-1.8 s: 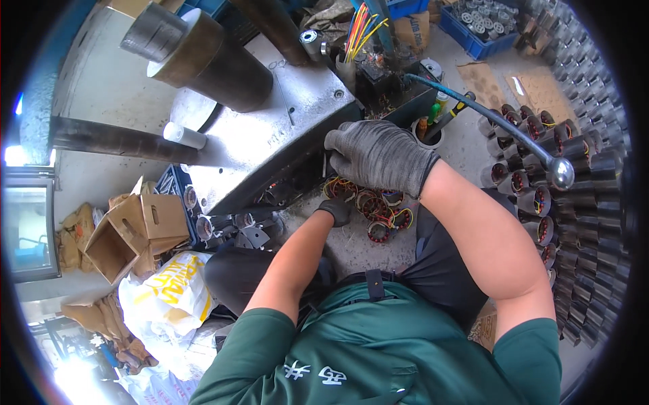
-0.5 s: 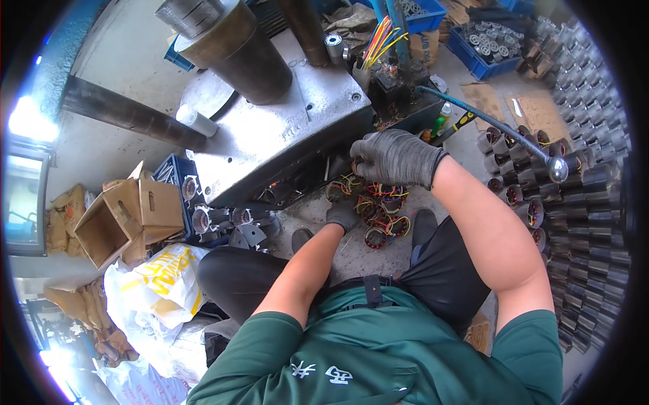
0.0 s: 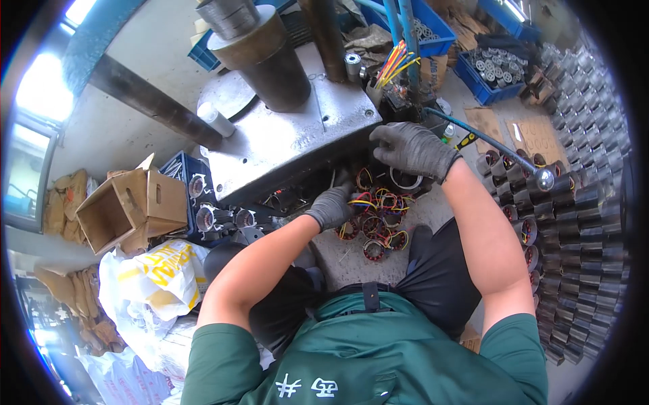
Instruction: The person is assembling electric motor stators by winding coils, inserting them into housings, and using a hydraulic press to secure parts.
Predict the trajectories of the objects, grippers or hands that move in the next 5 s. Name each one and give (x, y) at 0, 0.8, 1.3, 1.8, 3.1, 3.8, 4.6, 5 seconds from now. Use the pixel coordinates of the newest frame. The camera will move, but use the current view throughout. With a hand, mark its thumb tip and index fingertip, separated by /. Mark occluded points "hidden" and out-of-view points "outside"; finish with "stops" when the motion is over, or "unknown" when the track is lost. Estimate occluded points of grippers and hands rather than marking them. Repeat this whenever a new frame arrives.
wound stator ring with coloured wires: (354, 202) (205, 158) (232, 164) (236, 150) (186, 144) (187, 149) (185, 137) (197, 135)
thin metal rod: hidden hidden hidden hidden hidden (311, 123) (350, 123) (353, 122)
left hand: (356, 212)/(352, 195) (275, 146)/(291, 123) (291, 142)/(295, 121) (252, 129)/(267, 119) (224, 124)/(254, 106) (223, 132)/(256, 111) (316, 161)/(286, 143) (319, 164)/(292, 144)
right hand: (379, 154)/(377, 140) (336, 145)/(328, 153) (338, 153)/(331, 134) (341, 149)/(336, 124) (351, 146)/(328, 119) (337, 109)/(334, 87) (368, 115)/(360, 104) (374, 111)/(363, 103)

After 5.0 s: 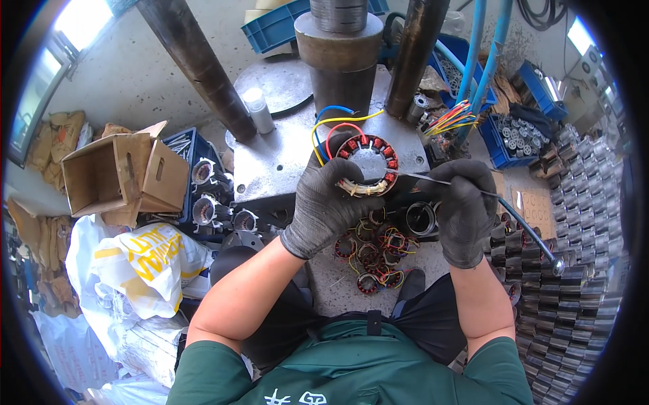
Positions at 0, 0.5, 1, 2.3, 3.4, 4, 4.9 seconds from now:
wound stator ring with coloured wires: (366, 166) (363, 162) (372, 168) (387, 172) (386, 177) (390, 175) (381, 175)
thin metal rod: (444, 183) (397, 142) hidden (403, 137) stops
left hand: (379, 204)/(357, 174) (381, 196)/(359, 165) (376, 193)/(370, 156) (377, 186)/(379, 163) (380, 179)/(374, 163) (385, 182)/(376, 157) (377, 177)/(372, 165)
right hand: (463, 179)/(453, 166) (408, 155)/(408, 144) (387, 174)/(373, 152) (384, 187)/(385, 161) (387, 190)/(387, 164) (395, 182)/(393, 164) (376, 196)/(385, 160)

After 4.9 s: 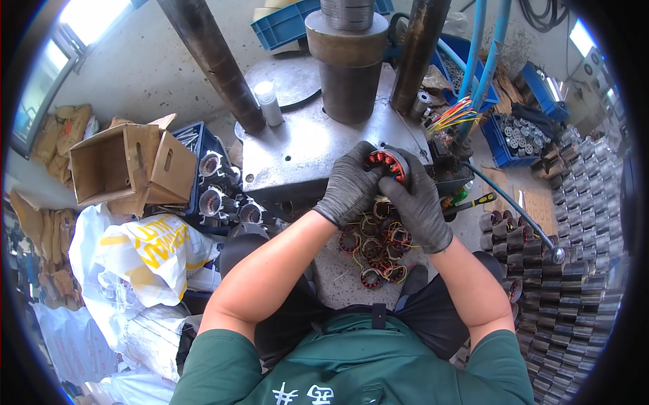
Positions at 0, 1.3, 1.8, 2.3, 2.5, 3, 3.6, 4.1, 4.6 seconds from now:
wound stator ring with coloured wires: (387, 166) (396, 186) (417, 147) outside stops
left hand: (384, 168)/(379, 157) (391, 227)/(401, 191) (401, 181)/(411, 146) outside outside outside outside outside outside
right hand: (382, 184)/(391, 151) (382, 206)/(391, 163) (400, 180)/(434, 122) (417, 160)/(417, 129) (407, 169)/(406, 135) (391, 175)/(389, 143) (384, 182)/(382, 153) (378, 196)/(379, 166) (377, 203)/(376, 172)

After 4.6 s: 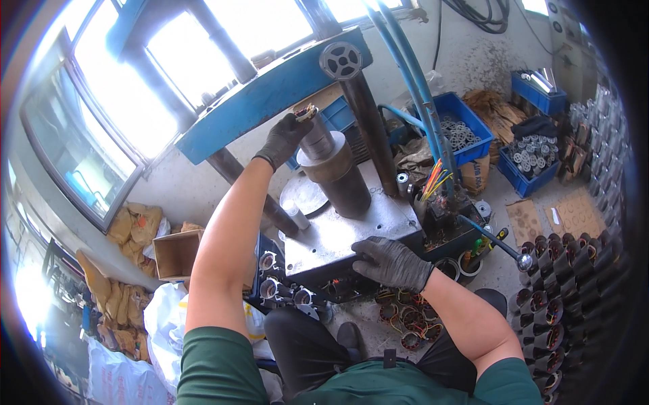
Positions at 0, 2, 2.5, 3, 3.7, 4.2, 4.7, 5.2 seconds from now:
shiny steel motor housing: hidden (300, 370) (252, 273) (325, 126) (296, 102) (296, 104) (306, 104) (306, 101)
blue press lever with chrome ball knob: (492, 237) (521, 198) (473, 197) (469, 199) (473, 202) (488, 209) (486, 241) (486, 249)
left hand: (313, 124)/(308, 121) (298, 374)/(293, 375) (237, 280)/(256, 264) (345, 155)/(303, 106) (311, 102)/(288, 94) (311, 102)/(285, 99) (324, 122)/(306, 117) (326, 124)/(305, 119)
right hand: (358, 268)/(357, 247) (535, 181)/(539, 174) (501, 140)/(526, 128) (493, 147)/(521, 137) (497, 151)/(510, 140) (498, 169)/(495, 158) (500, 293)/(503, 281) (493, 310)/(504, 307)

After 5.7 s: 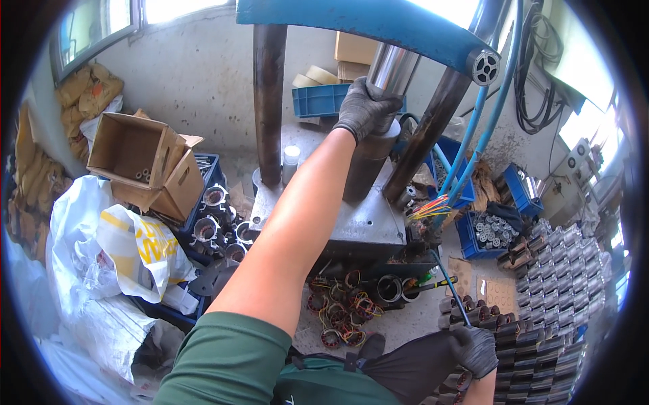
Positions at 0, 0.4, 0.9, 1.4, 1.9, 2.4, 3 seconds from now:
shiny steel motor housing: (391, 71) (388, 75) (395, 75) (389, 75) (387, 82) (385, 86) (386, 89)
blue press lever with chrome ball knob: (452, 290) (453, 289) (481, 248) (451, 290) (453, 290) (455, 290) (457, 286)
right hand: (451, 339)/(458, 338) (454, 337)/(459, 335) (519, 217)/(519, 209) (448, 338)/(454, 337) (450, 336)/(458, 337) (456, 336)/(460, 333) (463, 335)/(460, 326)

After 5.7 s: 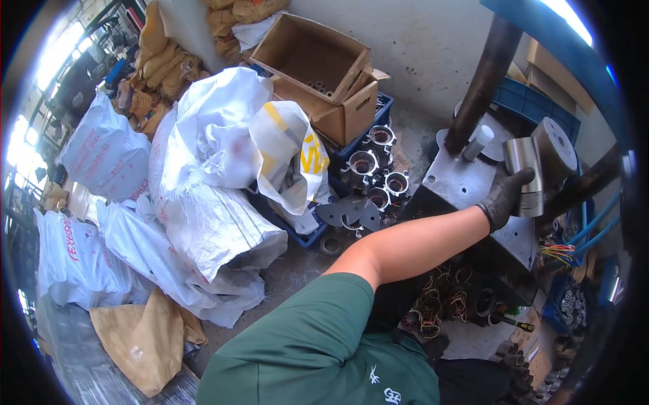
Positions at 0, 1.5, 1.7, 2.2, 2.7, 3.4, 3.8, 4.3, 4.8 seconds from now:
wound stator ring with coloured wires: hidden hidden hidden (520, 167) (532, 236) (482, 389) outside hidden hidden
shiny steel motor housing: (523, 165) (516, 169) (500, 146) (518, 171) (533, 231) (483, 387) outside outside hidden
dull grey steel guide sleeve: (529, 202) (504, 217) (508, 224) (578, 144) (572, 132) stops
left hand: (535, 171)/(523, 160) (516, 175)/(520, 160) (505, 156)/(504, 140) (518, 202)/(511, 155) (515, 255)/(545, 205) (483, 202)/(490, 194) (474, 187)/(481, 178) (476, 192)/(483, 184) (482, 219)/(489, 208)

